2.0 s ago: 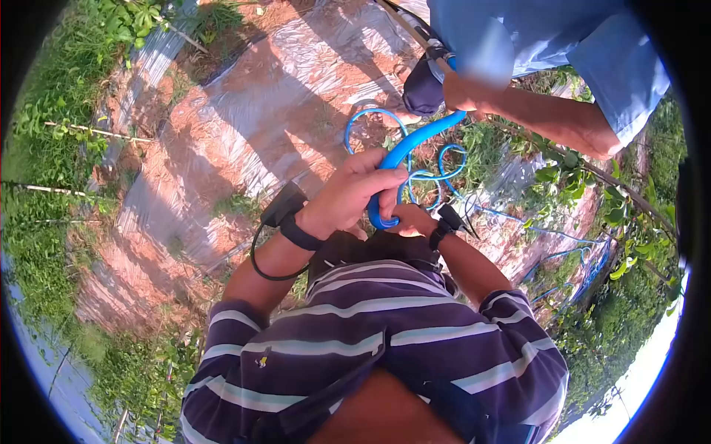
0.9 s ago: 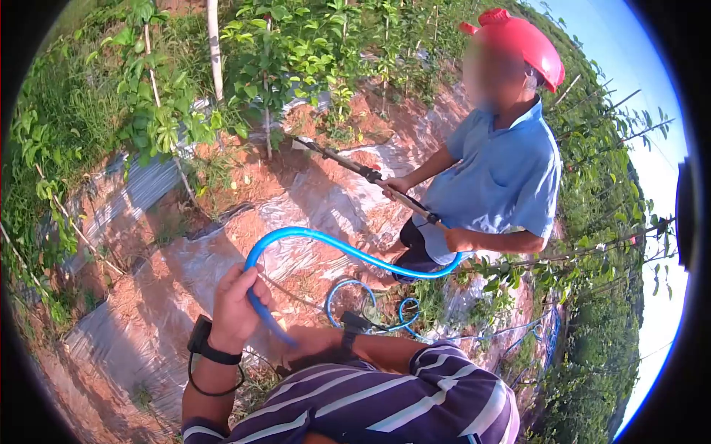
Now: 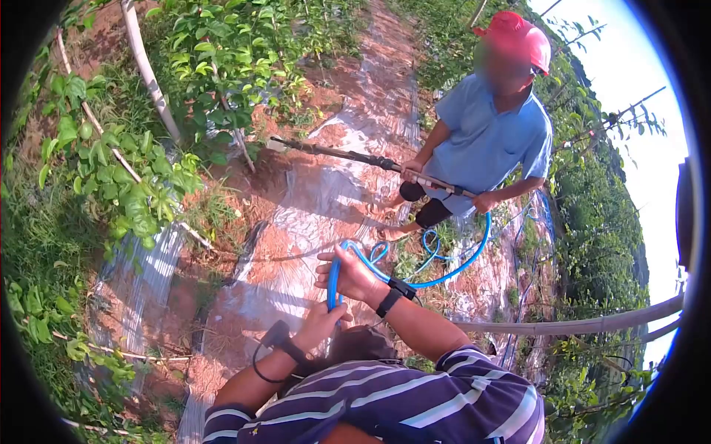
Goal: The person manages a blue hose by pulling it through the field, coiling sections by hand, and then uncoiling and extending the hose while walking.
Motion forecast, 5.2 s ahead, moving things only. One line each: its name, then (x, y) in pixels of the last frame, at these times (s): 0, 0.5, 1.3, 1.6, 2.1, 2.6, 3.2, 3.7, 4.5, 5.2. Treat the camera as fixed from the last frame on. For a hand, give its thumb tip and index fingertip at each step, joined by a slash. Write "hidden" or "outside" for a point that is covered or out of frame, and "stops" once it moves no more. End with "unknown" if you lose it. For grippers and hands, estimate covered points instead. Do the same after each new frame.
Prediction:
blue hose: (334, 277) (312, 336) (417, 332) (407, 357) (360, 346) (396, 373) (309, 380) (342, 406) (288, 393) (295, 406)
left hand: (344, 306)/(347, 310) (292, 285)/(306, 293) (367, 356)/(378, 323) (403, 365)/(408, 345) (326, 360)/(311, 353) (347, 408)/(356, 372) (243, 402)/(241, 392) (288, 437)/(292, 422) (237, 418)/(220, 390) outside/(248, 437)
right hand: (340, 245)/(320, 257) (345, 363)/(344, 351) (384, 352)/(386, 345) (409, 371)/(408, 359) (408, 356)/(412, 351) (340, 393)/(339, 383) (392, 367)/(396, 362) (290, 438)/(285, 427) (327, 399)/(334, 390) (340, 391)/(343, 381)

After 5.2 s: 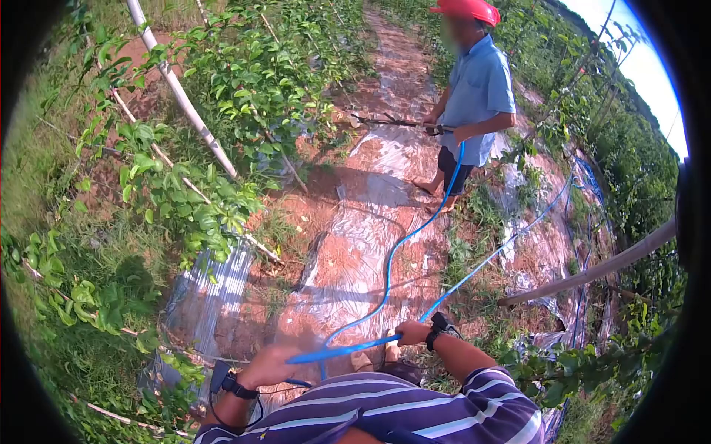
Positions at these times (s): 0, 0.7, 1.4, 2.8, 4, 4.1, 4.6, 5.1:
blue hose: (350, 349) (332, 307) (349, 309) (356, 310) (359, 315) (360, 312) (367, 308) (378, 288)
left hand: (301, 367)/(301, 362) (288, 326)/(285, 325) (302, 345)/(299, 347) (312, 349)/(305, 347) (322, 352)/(313, 353) (323, 351)/(315, 350) (325, 347)/(321, 345) (339, 327)/(336, 324)
right hand: (397, 346)/(399, 337) (364, 358)/(373, 357) (403, 349)/(412, 349) (410, 344)/(418, 345) (412, 350)/(420, 350) (412, 347)/(420, 349) (414, 350)/(423, 350) (427, 329)/(435, 332)

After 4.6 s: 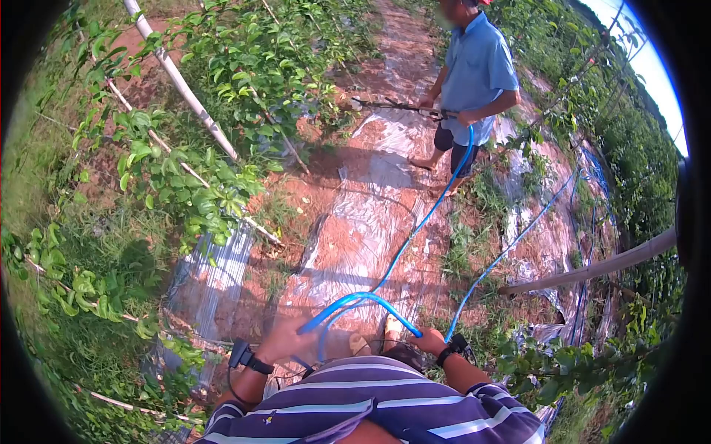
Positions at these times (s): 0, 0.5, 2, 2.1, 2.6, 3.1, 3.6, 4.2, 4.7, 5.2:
blue hose: (361, 295) (373, 275) (409, 241) (409, 241) (392, 271) (387, 289) (358, 303) (408, 269) (365, 277) (403, 266)
left hand: (316, 335)/(311, 333) (329, 316)/(326, 313) (373, 274)/(367, 271) (370, 277)/(364, 274) (354, 298)/(345, 297) (322, 316)/(320, 317) (344, 316)/(340, 315) (304, 324)/(300, 281) (202, 324)/(185, 314) (287, 307)/(281, 296)
right hand: (409, 339)/(418, 339) (423, 318)/(431, 321) (448, 288)/(452, 291) (448, 288)/(452, 291) (450, 302)/(455, 301) (438, 312)/(438, 311) (388, 303)/(386, 296) (328, 299)/(329, 293) (431, 258)/(435, 257) (323, 299)/(324, 291)

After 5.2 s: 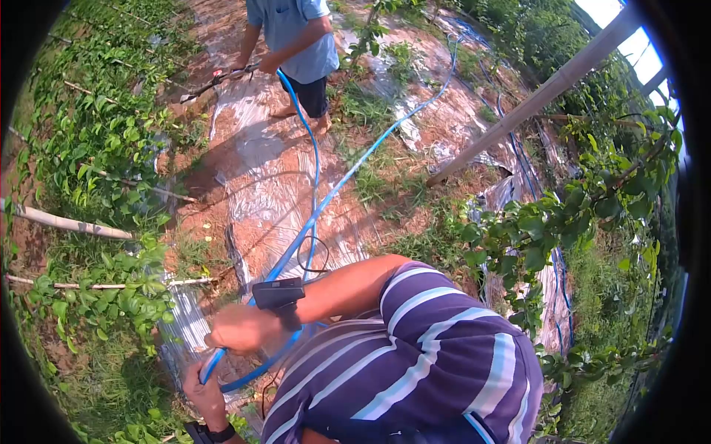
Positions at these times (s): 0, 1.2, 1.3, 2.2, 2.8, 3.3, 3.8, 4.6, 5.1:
blue hose: (283, 262) hidden hidden (259, 308) (224, 406) (247, 403) (258, 402) (241, 346) (267, 399)

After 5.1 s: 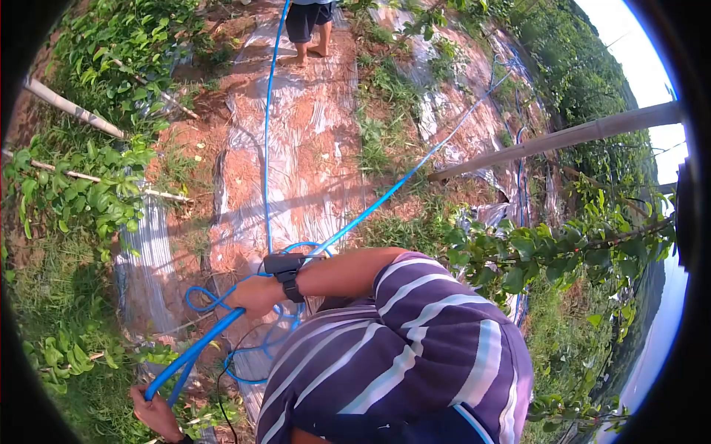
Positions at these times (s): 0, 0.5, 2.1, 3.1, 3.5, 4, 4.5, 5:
blue hose: (211, 335) (199, 281) (265, 394) outside (257, 439) outside outside outside
left hand: (153, 400)/(145, 393) (174, 421)/(153, 413) unknown
right hand: (255, 309)/(253, 306) (230, 265)/(234, 262) (302, 337)/(299, 333) outside (349, 289)/(347, 285) (253, 390)/(257, 384) outside outside

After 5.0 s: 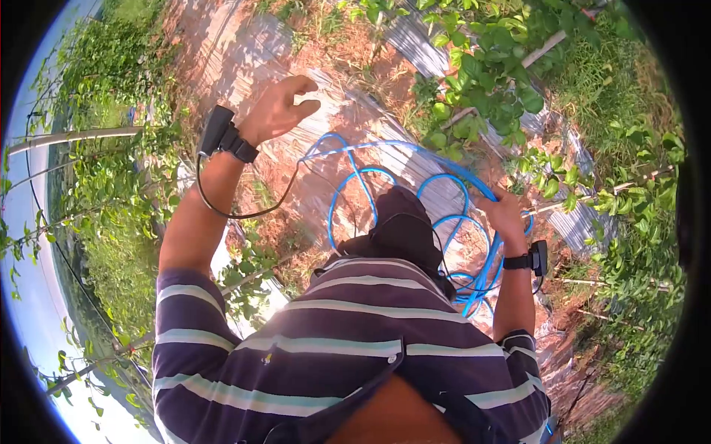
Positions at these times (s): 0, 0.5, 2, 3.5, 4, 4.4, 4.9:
blue hose: (450, 166) (355, 80) (222, 9) hidden (218, 37) (224, 43) (204, 27)
left hand: (316, 104)/(315, 89) (295, 51)/(301, 36) outside unknown
right hand: (479, 200)/(482, 202) (370, 86)/(376, 87) (231, 44)/(235, 42) unknown

